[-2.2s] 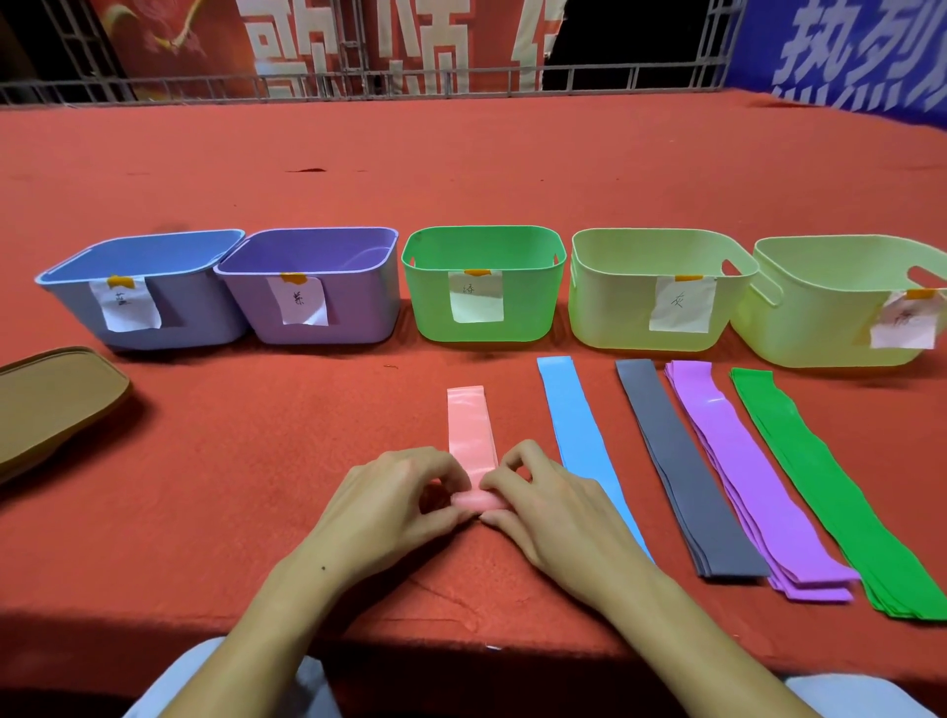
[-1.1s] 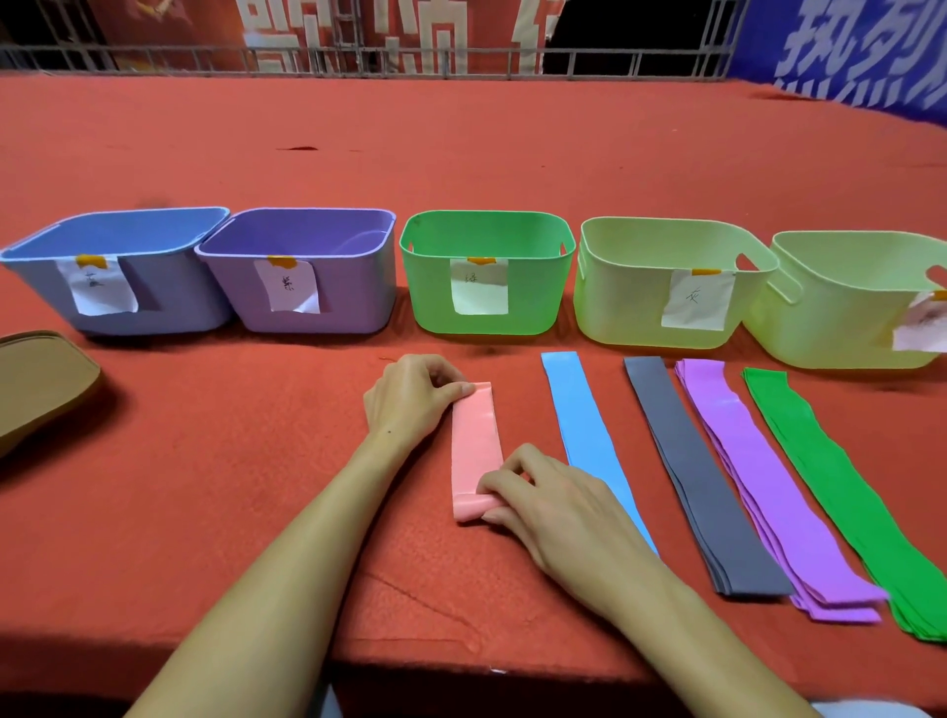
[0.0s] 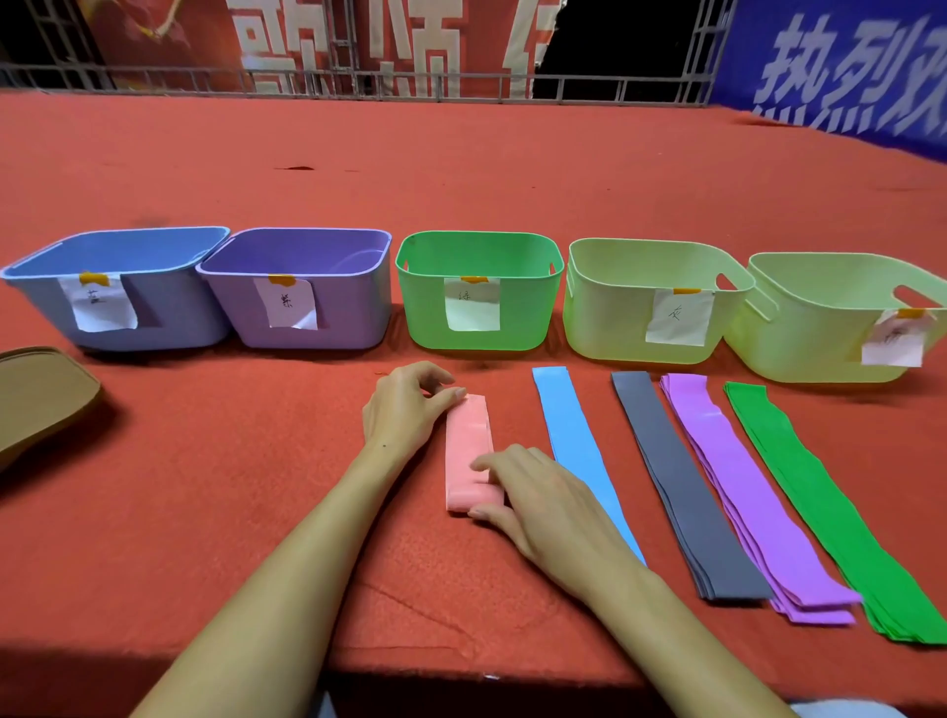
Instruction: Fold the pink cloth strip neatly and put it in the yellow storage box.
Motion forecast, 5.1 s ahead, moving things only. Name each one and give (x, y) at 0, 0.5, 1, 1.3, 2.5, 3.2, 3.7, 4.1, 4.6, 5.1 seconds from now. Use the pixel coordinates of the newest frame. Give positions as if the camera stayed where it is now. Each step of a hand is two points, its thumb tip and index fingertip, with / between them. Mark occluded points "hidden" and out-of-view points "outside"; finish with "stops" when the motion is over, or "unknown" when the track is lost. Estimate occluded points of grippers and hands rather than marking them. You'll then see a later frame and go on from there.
pink cloth strip: (471, 454) (471, 451) (474, 472) (471, 473) (478, 474) (479, 476) (481, 483) stops
left hand: (462, 388)/(451, 385) (461, 465)/(463, 464) (470, 527)/(463, 490) (470, 517)/(464, 487) (465, 489)/(471, 470) (470, 503)/(466, 470) (464, 489)/(470, 473) (469, 492)/(471, 463) (476, 502)/(472, 464) (468, 480)/(473, 459)
right hand: (473, 506)/(480, 472) (476, 501)/(478, 475) (487, 511)/(489, 464) (482, 525)/(490, 494) (478, 511)/(485, 483) (489, 492)/(489, 478) (478, 514)/(491, 480) (484, 503)/(493, 478) (491, 491)/(495, 481) (485, 508)/(491, 473)

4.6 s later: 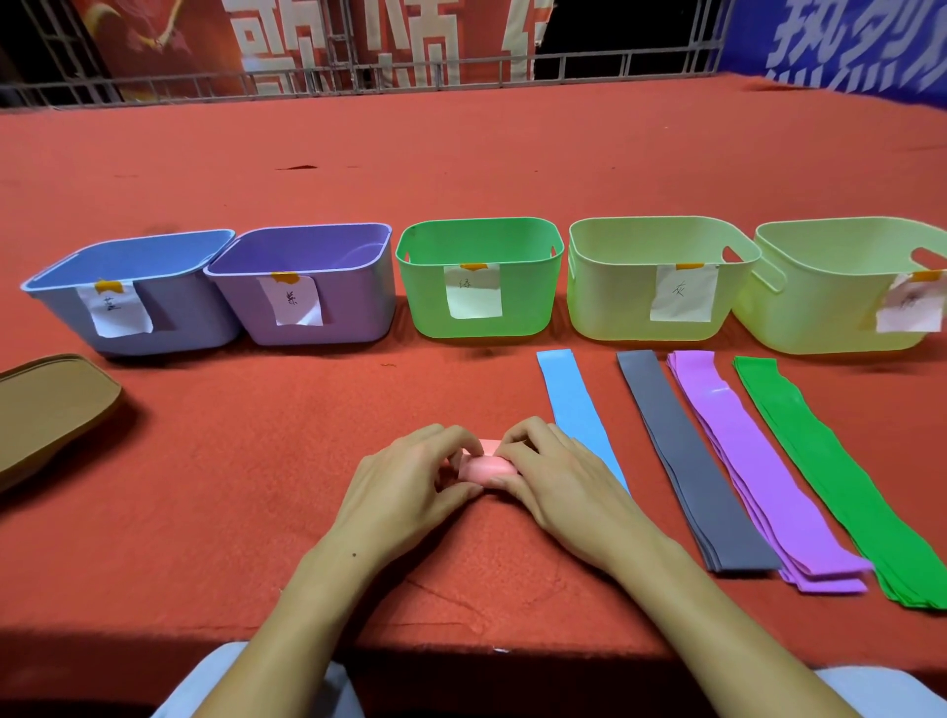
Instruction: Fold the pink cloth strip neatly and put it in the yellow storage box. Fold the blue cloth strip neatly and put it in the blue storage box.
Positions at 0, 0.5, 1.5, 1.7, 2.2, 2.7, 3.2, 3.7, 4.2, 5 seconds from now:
pink cloth strip: (487, 466) (489, 468) (493, 446) (495, 444) (496, 424) (651, 374) (852, 281) (844, 254) hidden hidden
left hand: (481, 483)/(476, 448) (473, 463)/(477, 442) (487, 456)/(487, 420) (488, 451)/(490, 420) (485, 440)/(492, 398) (638, 397)/(641, 340) (834, 292)/(829, 262) (830, 252)/(819, 243) (825, 266)/(816, 256) (686, 357)/(691, 345)
right hand: (495, 473)/(500, 463) (491, 489)/(496, 455) (494, 464)/(499, 424) (497, 462)/(500, 430) (510, 437)/(507, 412) (665, 391)/(657, 352) (855, 306)/(873, 266) (869, 262)/(865, 244) (862, 267)/(843, 266) (735, 387)/(720, 364)

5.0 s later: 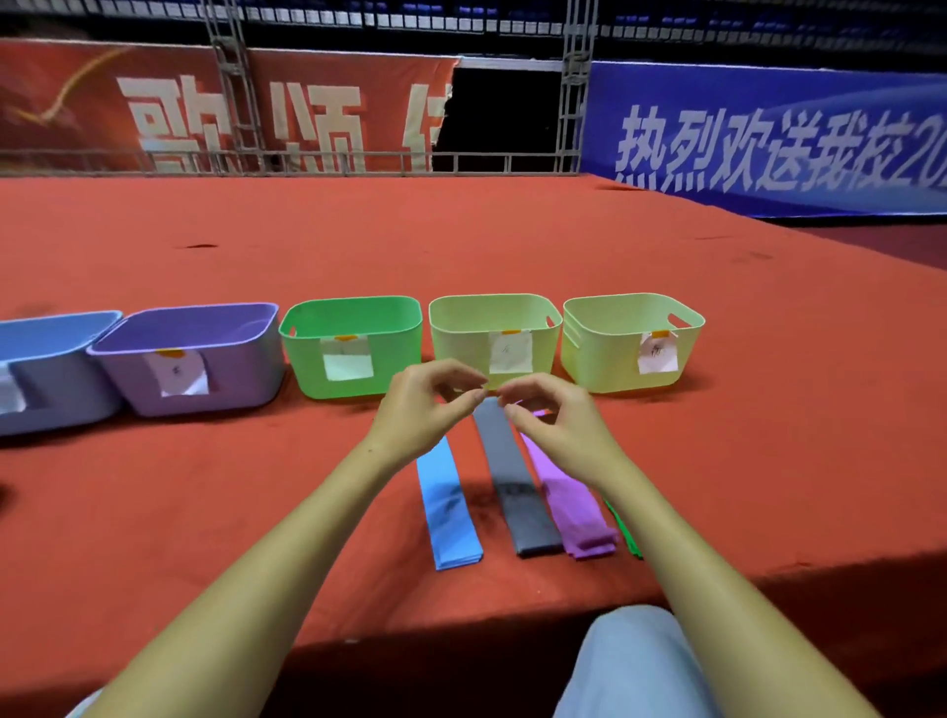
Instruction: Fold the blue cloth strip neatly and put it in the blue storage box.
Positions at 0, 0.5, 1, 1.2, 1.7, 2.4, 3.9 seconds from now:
blue cloth strip: (442, 489) (439, 478) (434, 476) (426, 481) (423, 480) (426, 479) (425, 470)
left hand: (481, 394)/(484, 386) (441, 541)/(445, 535) (440, 553)/(438, 547) (420, 559)/(417, 551) (418, 555)/(414, 542) (414, 535)/(413, 537) (418, 532)/(422, 516)
right hand: (514, 412)/(502, 397) (466, 523)/(464, 513) (461, 558)/(462, 544) (441, 564)/(439, 555) (440, 553)/(429, 553) (428, 564)/(436, 545) (432, 531)/(441, 526)

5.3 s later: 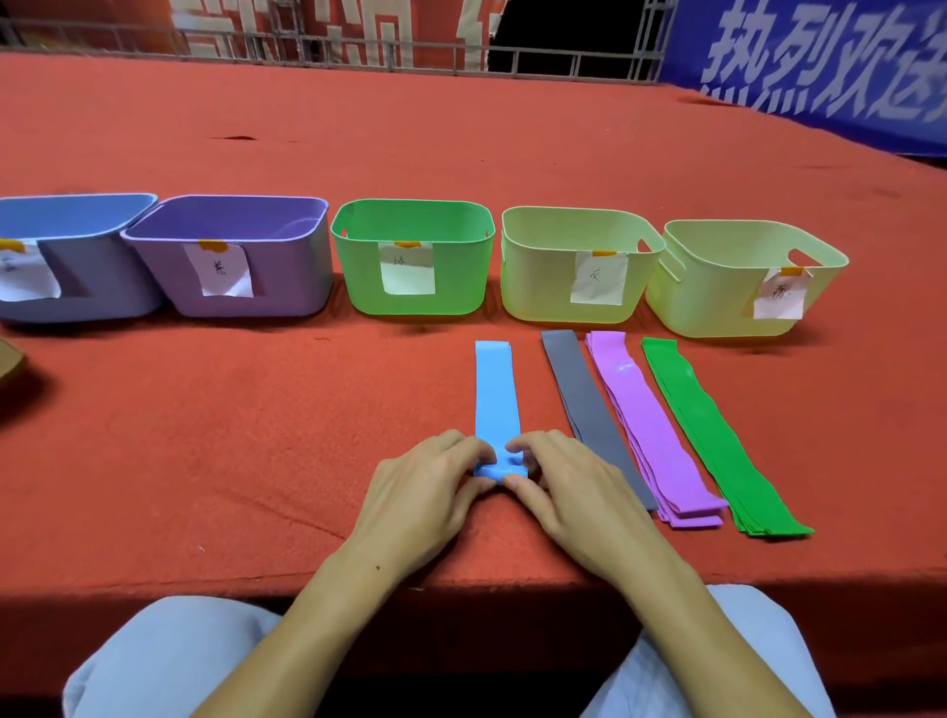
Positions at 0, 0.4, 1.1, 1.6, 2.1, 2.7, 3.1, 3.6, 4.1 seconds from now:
blue cloth strip: (497, 410) (497, 416) (497, 420) (498, 423) (496, 426) (496, 428) (497, 433) stops
left hand: (490, 474)/(488, 458) (491, 471)/(489, 457) (492, 475)/(486, 456) (493, 474)/(490, 454) (492, 480)/(489, 454) (491, 475)/(488, 458) (494, 486)/(487, 459) (493, 475)/(490, 456) (488, 384)/(488, 378)
right hand: (504, 480)/(509, 455) (506, 485)/(511, 471) (503, 492)/(511, 460) (502, 484)/(510, 465) (508, 478)/(510, 464) (503, 488)/(509, 465) (507, 481)/(511, 462) (496, 502)/(504, 466) (497, 492)/(503, 461)

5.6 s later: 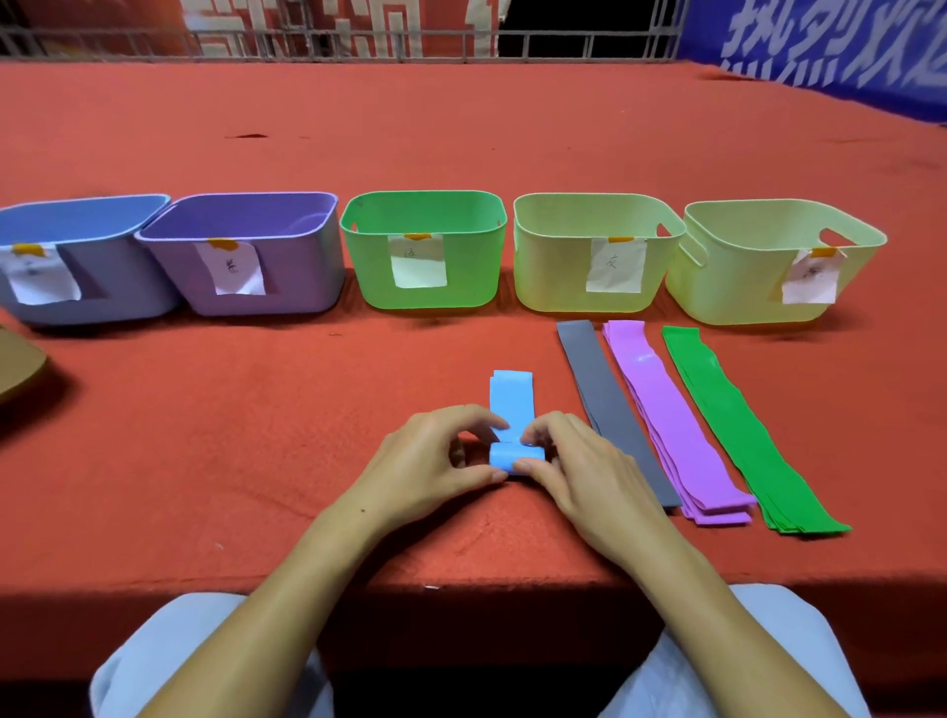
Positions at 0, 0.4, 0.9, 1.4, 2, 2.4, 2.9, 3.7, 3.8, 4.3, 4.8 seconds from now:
blue cloth strip: (513, 426) (515, 432) (512, 434) (514, 444) (511, 447) (509, 451) (509, 451) (509, 448) (506, 448) (509, 453) (501, 430)
left hand: (502, 478)/(502, 433) (501, 457)/(500, 438) (513, 479)/(501, 432) (502, 471)/(502, 439) (504, 481)/(506, 442) (498, 466)/(502, 437) (501, 469)/(498, 438) (498, 452)/(503, 422) (504, 464)/(503, 422) (502, 464)/(505, 425) (491, 446)/(493, 402)
right hand: (520, 461)/(530, 444) (518, 486)/(526, 443) (524, 467)/(525, 442) (516, 490)/(527, 449) (525, 467)/(521, 442) (512, 484)/(523, 444) (522, 465)/(519, 435) (515, 471)/(514, 435) (515, 463)/(510, 431) (510, 474)/(515, 421) (508, 458)/(507, 414)

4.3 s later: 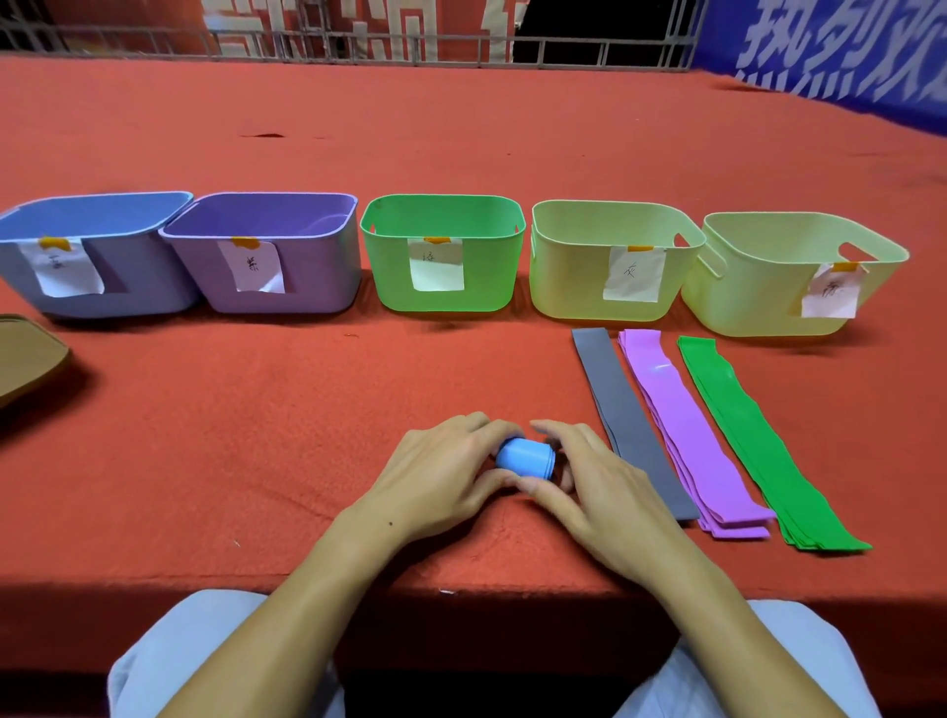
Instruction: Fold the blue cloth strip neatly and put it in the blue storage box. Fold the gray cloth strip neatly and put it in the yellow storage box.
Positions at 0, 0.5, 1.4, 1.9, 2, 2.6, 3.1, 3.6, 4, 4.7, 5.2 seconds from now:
blue cloth strip: (525, 459) (519, 437) (267, 329) (126, 258) (107, 236) (107, 211) hidden hidden hidden hidden hidden
left hand: (518, 470)/(522, 431) (510, 452)/(512, 408) (249, 345)/(245, 304) (104, 269)/(104, 229) (84, 251)/(85, 212) (100, 226)/(96, 206) (106, 224)/(105, 222) (181, 213)/(184, 208) (506, 371)/(509, 373) (665, 529)/(658, 502) (650, 500)/(629, 487)
right hand: (527, 480)/(532, 427) (526, 464)/(526, 421) (279, 346)/(280, 306) (152, 271)/(155, 242) (137, 251)/(138, 222) (120, 225)/(125, 200) (125, 218)/(124, 207) (281, 231)/(270, 215) (548, 358)/(545, 341) (699, 527)/(680, 507) (657, 526)/(664, 490)

